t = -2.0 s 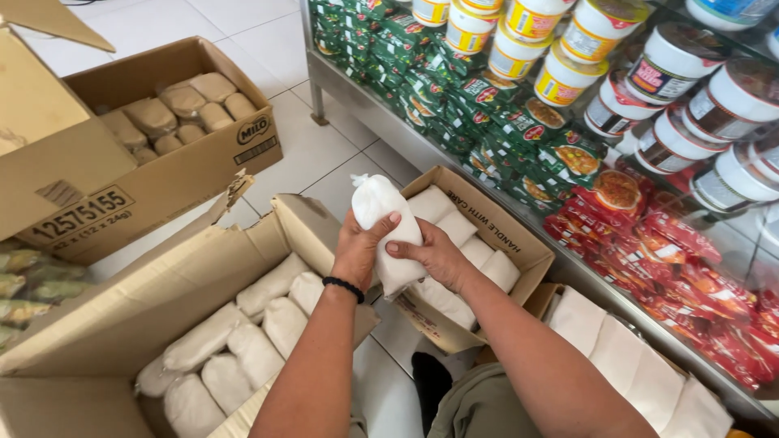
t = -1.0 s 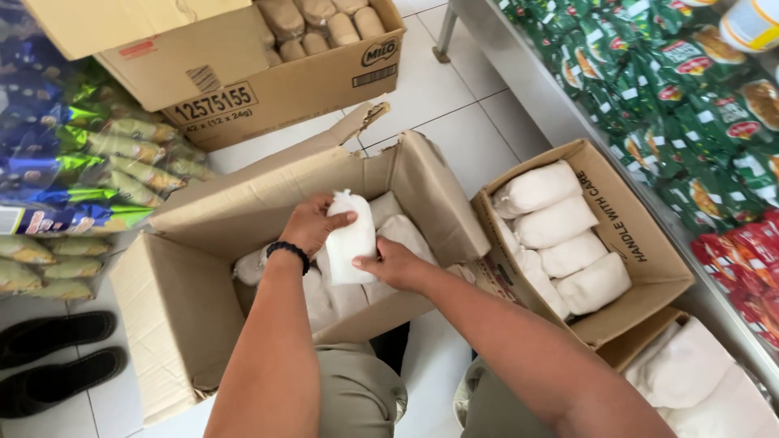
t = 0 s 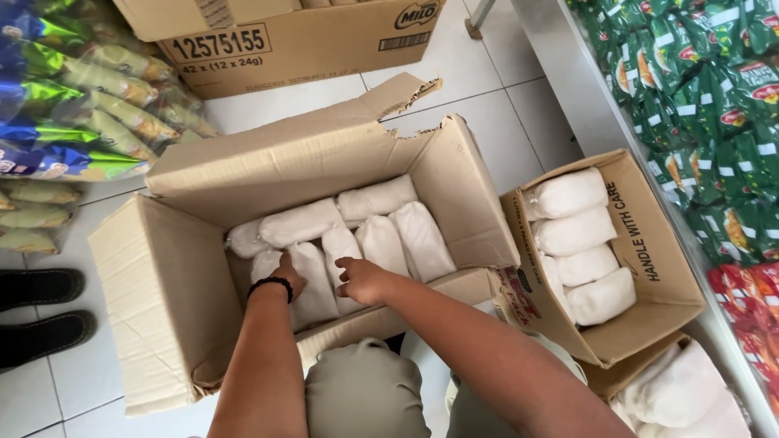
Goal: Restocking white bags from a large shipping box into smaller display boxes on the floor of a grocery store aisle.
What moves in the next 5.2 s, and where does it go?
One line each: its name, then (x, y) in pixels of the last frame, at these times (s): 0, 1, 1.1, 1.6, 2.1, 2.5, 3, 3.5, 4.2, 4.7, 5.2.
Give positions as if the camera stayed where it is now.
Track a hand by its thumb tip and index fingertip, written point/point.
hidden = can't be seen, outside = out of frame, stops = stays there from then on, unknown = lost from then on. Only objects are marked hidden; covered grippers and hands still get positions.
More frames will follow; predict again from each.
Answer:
white plastic-wrapped bag: (575, 230) (575, 230) (575, 230) (575, 230) (575, 230) (575, 230) (575, 230) (565, 224) (584, 258) (580, 254) (574, 251)
left hand: (304, 276)/(285, 254) (440, 224)/(428, 226) (482, 224)/(471, 222) (588, 256)/(579, 249) (537, 253)/(538, 246) (541, 249)/(535, 234) (544, 259)/(538, 237) (558, 279)/(550, 240) (684, 281)/(653, 254) (704, 277)/(671, 257) (698, 260)/(660, 257)
right hand: (340, 293)/(338, 262) (468, 245)/(462, 243) (502, 244)/(501, 244) (587, 265)/(589, 267) (584, 255)/(571, 225) (554, 244)/(546, 232) (555, 235)/(544, 208) (599, 276)/(578, 250) (721, 284)/(670, 272) (674, 329)/(648, 300) (641, 341)/(628, 315)

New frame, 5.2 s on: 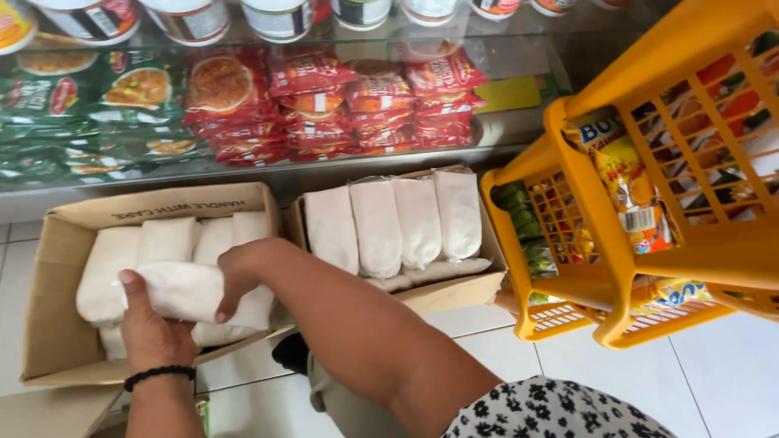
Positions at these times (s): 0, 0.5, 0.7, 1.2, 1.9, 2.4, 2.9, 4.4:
white plastic-wrapped bag: (183, 292) (207, 279) (217, 276) (227, 284) (225, 271) (189, 279) (113, 315) outside
left hand: (126, 275)/(157, 266) (129, 267)/(159, 264) (141, 259)/(158, 258) (144, 265)/(165, 258) (178, 256)/(195, 249) (143, 255)/(135, 252) (111, 313)/(80, 293) outside
right hand: (226, 327)/(233, 292) (240, 310)/(220, 276) (253, 305)/(228, 279) (219, 291)/(229, 257) (232, 289)/(239, 264) (224, 300)/(215, 265) (142, 315)/(150, 289) outside/(21, 432)

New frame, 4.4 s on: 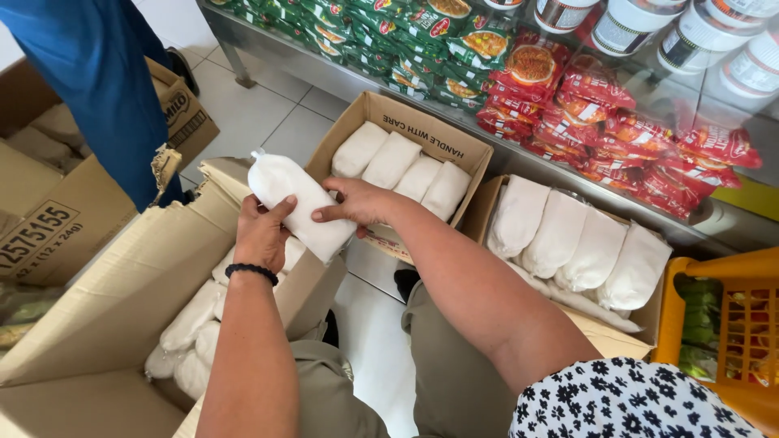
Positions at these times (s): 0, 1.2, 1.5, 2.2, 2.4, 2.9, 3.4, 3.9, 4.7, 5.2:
white plastic-wrapped bag: (299, 204) (153, 384) (188, 406) (210, 384) (191, 370) stops
left hand: (292, 200)/(275, 192) (160, 358)/(165, 356) (198, 384)/(202, 387) (232, 384)/(204, 361) (238, 350)/(227, 335) (560, 415)/(550, 393) unknown
right hand: (309, 218)/(317, 200) (191, 381)/(181, 360) (219, 349)/(212, 344) (310, 292)/(302, 286) (344, 281)/(338, 272) (415, 213)/(410, 203) (484, 179)/(483, 174) (454, 203)/(455, 198) (394, 204)/(370, 189) (382, 202)/(368, 194)

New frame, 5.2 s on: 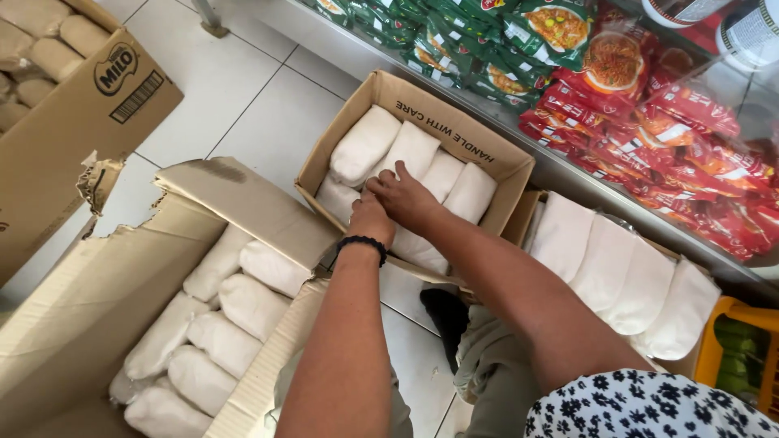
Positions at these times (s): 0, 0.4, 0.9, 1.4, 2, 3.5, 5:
white plastic-wrapped bag: (410, 152) (430, 155) (427, 177) (366, 144) (208, 279) (239, 246) (239, 246)
white plastic-wrapped bag: hidden hidden hidden hidden (412, 150) (412, 150) (437, 184)
left hand: (381, 219)/(367, 191) (419, 229)/(381, 181) (442, 169)/(422, 146) (346, 135)/(321, 105) (165, 313)/(189, 288) (466, 204)/(458, 188) (447, 168)/(413, 159)
right hand: (390, 204)/(374, 192) (433, 178)/(420, 164) (445, 173)/(459, 140) (394, 196)/(390, 163) (227, 272)/(227, 229) (479, 246)/(480, 232) (446, 193)/(456, 174)

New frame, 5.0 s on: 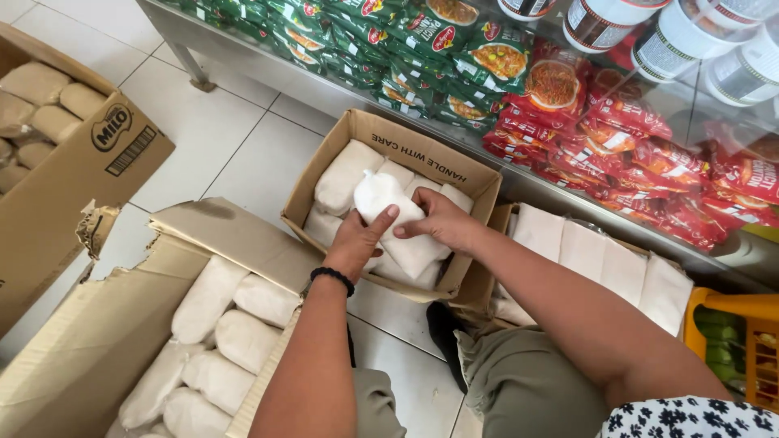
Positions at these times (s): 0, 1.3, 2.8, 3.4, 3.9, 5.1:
white plastic-wrapped bag: (398, 224) (234, 282) (276, 300) stops
white plastic-wrapped bag: (416, 207) (416, 207) (416, 207) (416, 207) (416, 207) (448, 216)
left hand: (392, 211)/(366, 204) (194, 281)/(186, 269) (245, 291)/(245, 296) (417, 225)/(410, 220) (403, 259)/(404, 252) (466, 249)/(447, 200)
right hand: (396, 234)/(406, 214) (242, 313)/(255, 266) (284, 331)/(259, 306) (443, 232)/(446, 225) (437, 268)/(423, 259) (456, 224)/(458, 202)

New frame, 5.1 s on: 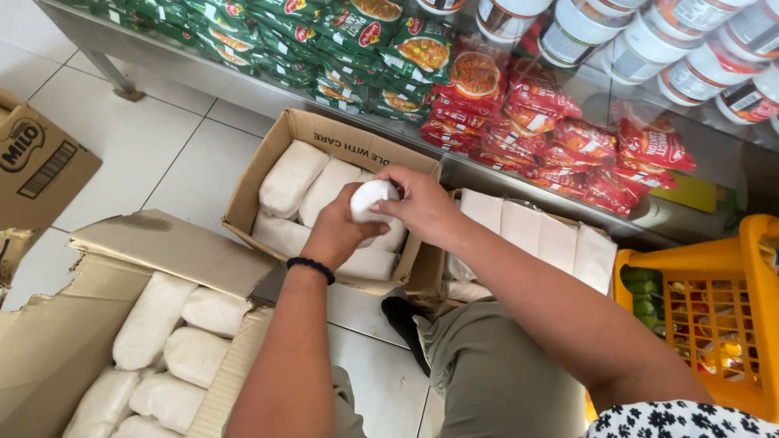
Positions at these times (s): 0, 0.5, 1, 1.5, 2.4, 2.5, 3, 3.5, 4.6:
white plastic-wrapped bag: (374, 207) (343, 191) (340, 176) (186, 223) (183, 315) (198, 320) stops
left hand: (385, 235)/(366, 190) (338, 180)/(324, 158) (301, 151)/(301, 146) (172, 210)/(136, 200) (198, 326)/(174, 319) (221, 338)/(187, 336) (208, 350)/(191, 351) (219, 351)/(206, 341) (309, 246)/(307, 245)
right hand: (373, 212)/(373, 191) (369, 231)/(365, 209) (350, 225)/(343, 191) (218, 246)/(227, 241) (195, 371)/(209, 348) (195, 373)/(209, 352) (214, 361)/(199, 351) (270, 324)/(261, 315) (332, 245)/(333, 239)

